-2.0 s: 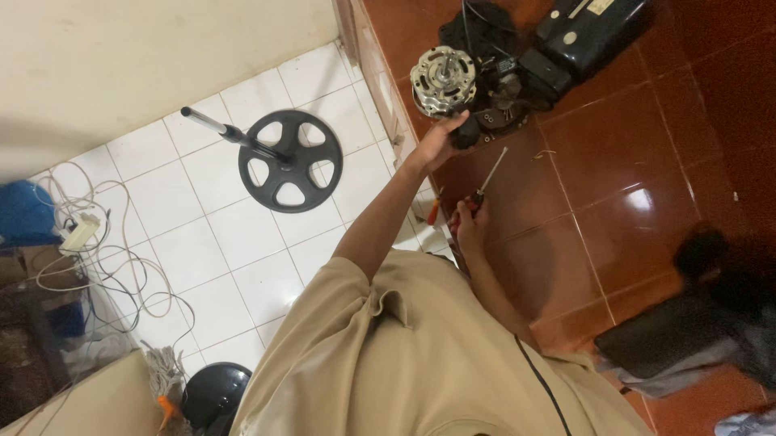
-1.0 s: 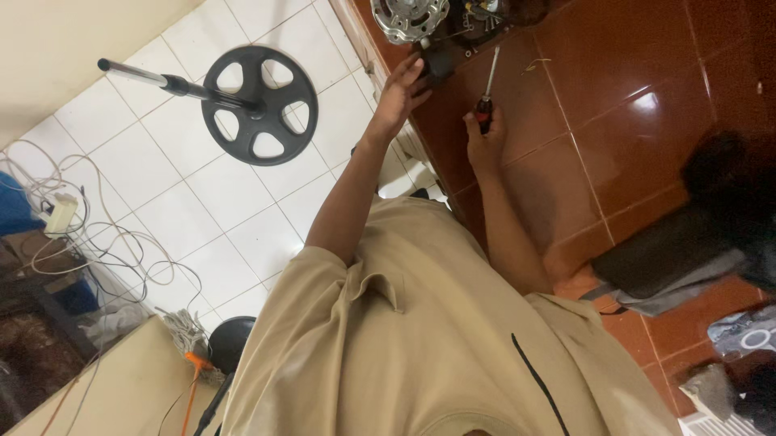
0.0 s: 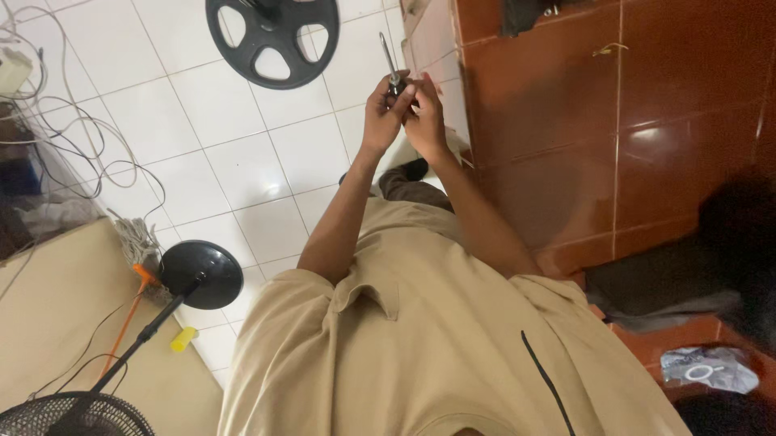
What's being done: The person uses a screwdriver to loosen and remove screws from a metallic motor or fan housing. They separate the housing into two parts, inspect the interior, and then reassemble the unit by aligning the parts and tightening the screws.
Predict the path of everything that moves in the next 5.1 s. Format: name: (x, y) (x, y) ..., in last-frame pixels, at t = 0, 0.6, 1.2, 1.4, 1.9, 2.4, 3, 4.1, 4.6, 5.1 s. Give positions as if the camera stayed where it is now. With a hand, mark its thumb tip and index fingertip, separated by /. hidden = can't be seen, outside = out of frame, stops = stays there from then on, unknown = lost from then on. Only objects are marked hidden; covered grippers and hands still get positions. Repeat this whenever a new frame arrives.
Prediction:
large red and black screwdriver: (395, 82) (344, 124) (353, 101) (352, 93) (356, 99) (336, 81) (326, 95) (424, 33) (475, 20) (474, 16)
small red and yellow screwdriver: (421, 112) (421, 112) (421, 112) (421, 112) (425, 92) (387, 79) (377, 65) (469, 60) (596, 29) (649, 36)
left hand: (411, 91)/(410, 77) (352, 124)/(352, 127) (358, 101)/(356, 103) (360, 92)/(359, 96) (362, 100)/(361, 103) (346, 74)/(342, 83) (341, 86)/(337, 87) (451, 33)/(448, 39) (494, 16)/(482, 36) (468, 29)/(477, 10)
right hand: (400, 103)/(403, 87) (367, 113)/(373, 103) (368, 101)/(382, 94) (370, 95)/(386, 87) (392, 81)/(406, 80) (354, 64)/(353, 67) (349, 63)/(348, 65) (478, 76)/(487, 62) (581, 48)/(595, 53) (468, 41)/(480, 26)

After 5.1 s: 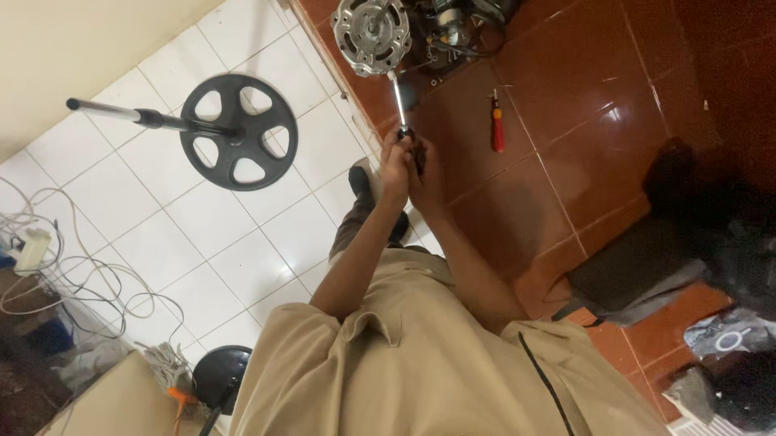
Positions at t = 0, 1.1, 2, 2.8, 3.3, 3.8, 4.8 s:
large red and black screwdriver: (405, 132) (446, 133) (439, 138) (435, 132) (443, 131) (454, 135) (453, 138)
black plastic gearbox cover: (405, 94) (405, 94) (449, 100) (459, 100) (473, 100) (475, 100) (466, 97)
left hand: (404, 140)/(407, 123) (413, 89)/(413, 87) (404, 82)/(427, 79) (409, 79)/(436, 78) (428, 107)/(435, 81) (438, 100)/(433, 96) (416, 96)/(422, 99)
right hand: (405, 153)/(411, 138) (449, 151)/(448, 139) (442, 154)/(445, 141) (440, 148)/(438, 138) (448, 148)/(445, 139) (460, 148)/(458, 137) (461, 153)/(456, 141)

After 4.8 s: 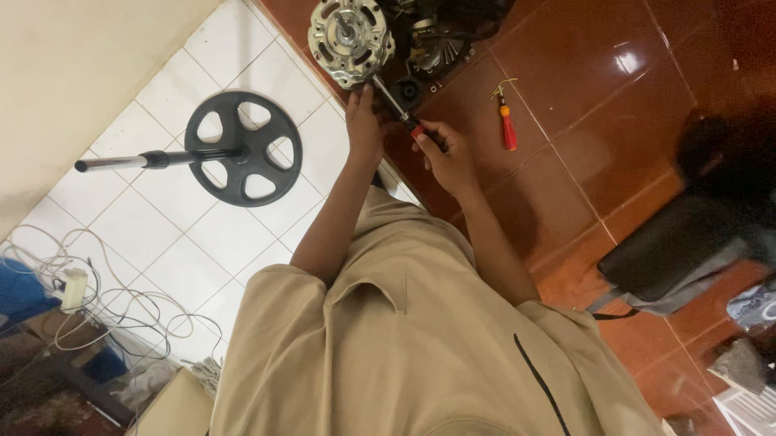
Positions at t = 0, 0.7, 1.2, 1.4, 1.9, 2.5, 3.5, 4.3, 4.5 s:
large red and black screwdriver: (410, 122) (406, 112) (394, 95) (388, 92) (392, 101) (403, 105) (397, 105) (389, 105) (387, 104)
left hand: (367, 84)/(376, 86) (355, 71)/(371, 65) (359, 54)/(365, 44) (352, 55)/(357, 44) (359, 64)/(365, 52) (370, 66)/(383, 56) (367, 68)/(378, 64) (371, 66)/(383, 64) (362, 67)/(378, 60)
right hand: (421, 136)/(415, 124) (418, 125)/(414, 113) (407, 105)/(401, 99) (399, 101)/(394, 96) (403, 111)/(398, 103) (414, 121)/(409, 110) (413, 114)/(405, 114) (405, 109)/(388, 123) (401, 106)/(384, 120)

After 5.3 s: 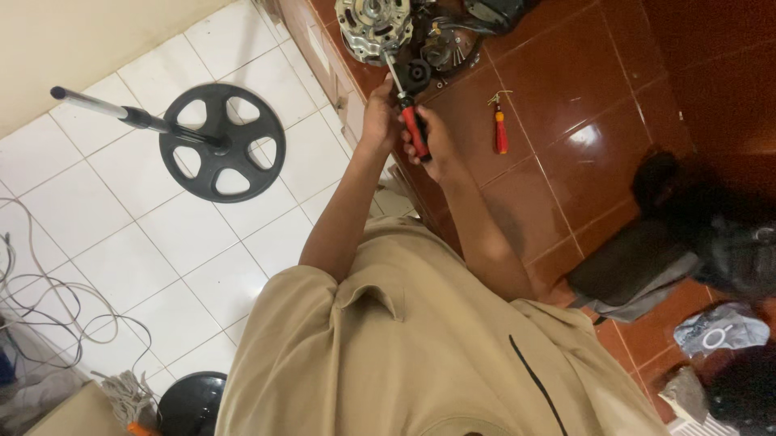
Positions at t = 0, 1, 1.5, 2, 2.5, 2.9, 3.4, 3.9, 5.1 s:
large red and black screwdriver: (405, 103) (413, 103) (411, 108) (415, 108) (408, 116) (413, 115) (412, 115) (409, 117) (400, 119)
right hand: (423, 109)/(404, 120) (433, 111)/(414, 121) (410, 122)/(415, 115) (425, 129)/(430, 114) (426, 131)/(414, 134) (421, 133)/(423, 136) (427, 137)/(425, 132) (422, 138)/(419, 138) (411, 130)/(407, 128)

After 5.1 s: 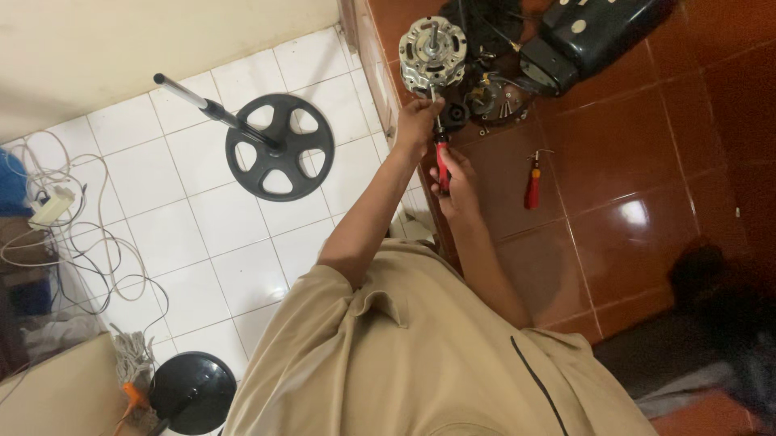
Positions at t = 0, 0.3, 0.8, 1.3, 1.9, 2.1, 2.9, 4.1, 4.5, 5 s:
large red and black screwdriver: (440, 138) (438, 138) (437, 141) (437, 144) (436, 146) (436, 145) (465, 171) (473, 168) (462, 142) (457, 137)
small metal nut: hidden hidden hidden hidden hidden hidden (463, 117) (496, 139) stops
left hand: (442, 96)/(440, 103) (437, 97)/(441, 105) (429, 86)/(432, 94) (432, 91)/(433, 97) (428, 95)/(430, 99) (427, 95)/(427, 97) (462, 121)/(460, 117) (430, 119)/(423, 116) (441, 99)/(434, 96) (442, 96)/(432, 93)
right hand: (448, 150)/(445, 148) (448, 148)/(438, 154) (432, 157)/(437, 155) (445, 155)/(439, 159) (443, 158)/(439, 162) (444, 159)/(439, 161) (472, 184)/(466, 184) (480, 182)/(477, 180) (469, 157)/(465, 155) (464, 151)/(459, 149)

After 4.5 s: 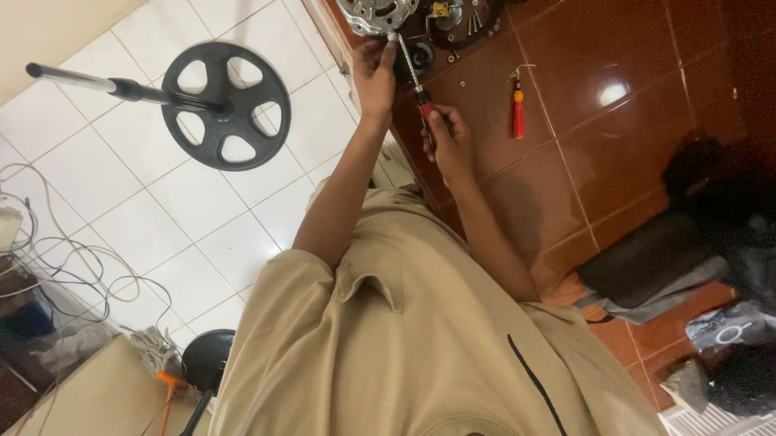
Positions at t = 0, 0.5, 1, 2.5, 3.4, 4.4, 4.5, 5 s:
large red and black screwdriver: (422, 98) (416, 93) stops
left hand: (391, 45)/(382, 43) (391, 42)/(379, 40) (390, 42)/(380, 42) (402, 31)/(401, 37) (399, 32)/(401, 31) (391, 25)/(396, 29) (390, 25)/(396, 27) (389, 24)/(390, 27)
right hand: (433, 114)/(429, 112) (426, 108)/(421, 106) (424, 109)/(418, 106) (412, 110)/(418, 93) (437, 105)/(429, 109) (432, 106)/(418, 108) stops

